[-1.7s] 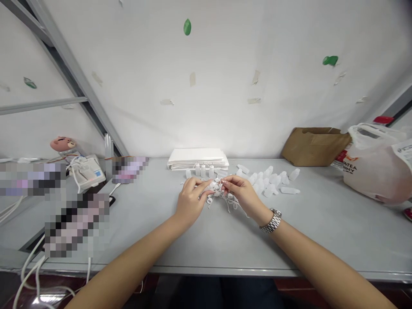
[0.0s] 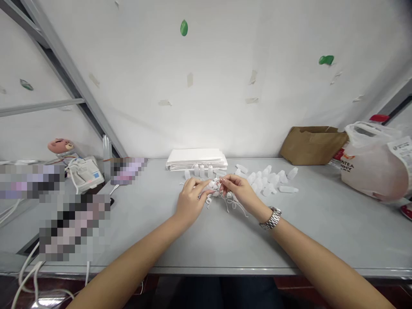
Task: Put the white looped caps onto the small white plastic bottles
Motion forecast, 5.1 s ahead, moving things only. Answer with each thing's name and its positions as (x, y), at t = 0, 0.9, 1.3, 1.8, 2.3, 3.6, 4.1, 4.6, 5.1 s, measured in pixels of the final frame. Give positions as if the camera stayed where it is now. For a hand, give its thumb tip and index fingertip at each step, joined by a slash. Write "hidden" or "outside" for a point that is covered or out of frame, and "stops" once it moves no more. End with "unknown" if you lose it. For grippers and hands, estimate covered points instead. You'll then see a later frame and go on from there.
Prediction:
small white plastic bottle: (211, 187) (214, 188) (167, 164) (180, 171) (179, 174) (173, 173) (176, 174) (176, 174) hidden
left hand: (209, 189)/(211, 182) (212, 192)/(217, 185) (171, 164)/(169, 160) (182, 176)/(180, 166) (180, 177)/(182, 173) (170, 170)/(171, 166) (172, 166)/(172, 159) (178, 168)/(178, 156) (179, 168)/(181, 160)
right hand: (221, 177)/(221, 184) (221, 178)/(226, 192) (229, 168)/(232, 188) (225, 175)/(227, 195) (224, 175)/(225, 195) (221, 179)/(223, 197) (220, 180)/(223, 199) stops

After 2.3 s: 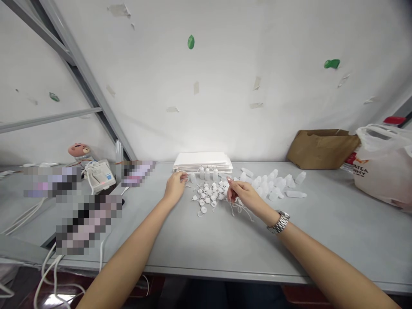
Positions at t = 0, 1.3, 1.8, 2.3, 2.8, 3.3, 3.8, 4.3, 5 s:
left hand: (186, 180)/(188, 176) (176, 173)/(178, 169) (178, 169)/(178, 162) (184, 171)/(185, 160) (185, 171)/(187, 163) stops
right hand: (229, 178)/(230, 199) (226, 183)/(228, 201) (225, 184)/(228, 202) (224, 184)/(227, 202) (223, 185)/(227, 204) (223, 186)/(226, 204) stops

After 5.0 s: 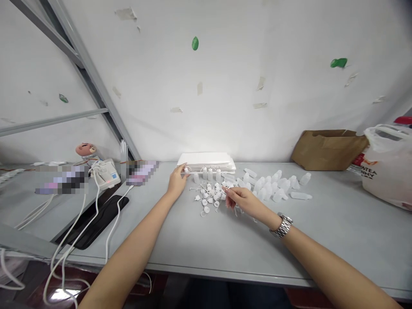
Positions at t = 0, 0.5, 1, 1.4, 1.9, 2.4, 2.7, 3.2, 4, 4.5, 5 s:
small white plastic bottle: (196, 177) (196, 177) (196, 177) (199, 175) (215, 191) (218, 193) (217, 193) (209, 183) (208, 183) (222, 189) (221, 193)
white looped cap: hidden hidden hidden hidden hidden hidden hidden hidden (233, 196) (230, 182) (225, 188)
left hand: (188, 174)/(188, 163) (194, 174)/(192, 168) (199, 177)/(196, 175) (204, 176)/(202, 175) (222, 195)/(224, 184) (224, 197)/(227, 190) (221, 197)/(219, 176) (212, 185)/(215, 177) (212, 184)/(214, 177) (225, 195)/(225, 187) (226, 197)/(228, 193)
right hand: (224, 187)/(229, 207) (224, 188)/(229, 209) (229, 187)/(226, 183) (230, 196)/(230, 198) (231, 182)/(231, 185) (226, 187)/(223, 189) (224, 192)/(220, 190) (235, 188)/(238, 194) (239, 198)/(234, 201) (234, 179)/(231, 179) (229, 187)/(225, 186)

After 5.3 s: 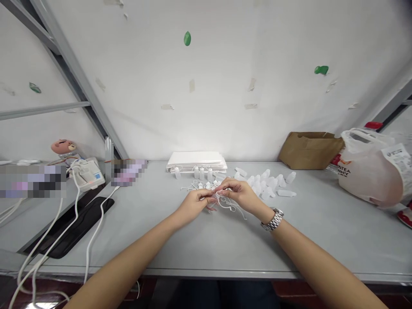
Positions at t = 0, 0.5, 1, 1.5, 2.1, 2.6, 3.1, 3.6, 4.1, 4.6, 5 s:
small white plastic bottle: (212, 197) (213, 193) (213, 193) (211, 190) (208, 186) (215, 187) stops
white looped cap: (216, 192) (216, 190) (216, 188) (216, 185) (213, 180) (219, 181) (221, 183) stops
left hand: (217, 198)/(221, 198) (211, 197)/(217, 185) (209, 194)/(218, 183) (211, 193)/(215, 184) (207, 189)/(211, 177) (218, 192)/(217, 182) (218, 194)/(218, 183) stops
right hand: (220, 191)/(216, 192) (218, 186)/(222, 199) (217, 186)/(224, 200) (220, 186)/(223, 195) (223, 177)/(224, 195) (227, 177)/(223, 179) (230, 175)/(224, 175) (226, 179)/(220, 178) (226, 180)/(220, 181) stops

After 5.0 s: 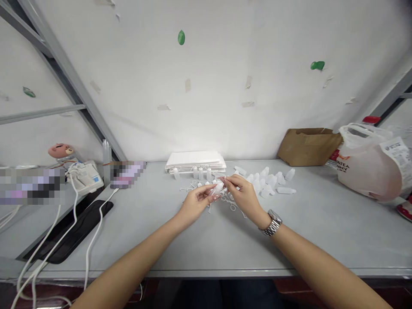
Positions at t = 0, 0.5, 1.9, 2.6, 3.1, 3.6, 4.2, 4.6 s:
small white plastic bottle: (216, 188) (217, 188) (216, 188) (215, 189) (192, 172) (184, 176) stops
white looped cap: (220, 184) (220, 184) (220, 183) (218, 184) (194, 168) (185, 172) stops
left hand: (219, 195)/(218, 185) (218, 194)/(217, 185) (217, 194)/(218, 185) (216, 195)/(216, 188) (194, 176)/(192, 169) (188, 178)/(186, 174) (191, 178)/(183, 170) (201, 185)/(199, 180)
right hand: (224, 179)/(219, 183) (224, 180)/(218, 180) (226, 183)/(217, 176) (225, 187)/(216, 184) (228, 177)/(226, 162) (224, 186)/(218, 181) (242, 169)/(239, 170) (235, 182)/(238, 185)

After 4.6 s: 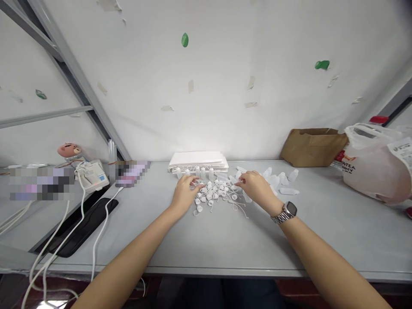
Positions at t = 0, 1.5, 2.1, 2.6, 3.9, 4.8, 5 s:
small white plastic bottle: (239, 182) (221, 187) (216, 187) stops
white looped cap: (202, 188) (203, 182) (208, 185) (212, 185) (211, 184) stops
left hand: (204, 184)/(202, 179) (205, 181)/(202, 182) (209, 184)/(207, 185) (213, 188)/(209, 180) (213, 186)/(214, 179) (212, 187)/(212, 178) (209, 183)/(213, 178)
right hand: (238, 182)/(240, 185) (219, 191)/(221, 192) (217, 191)/(217, 192) (216, 194)/(216, 192) (220, 190)/(216, 184) (218, 188)/(214, 194) (219, 187)/(217, 193)

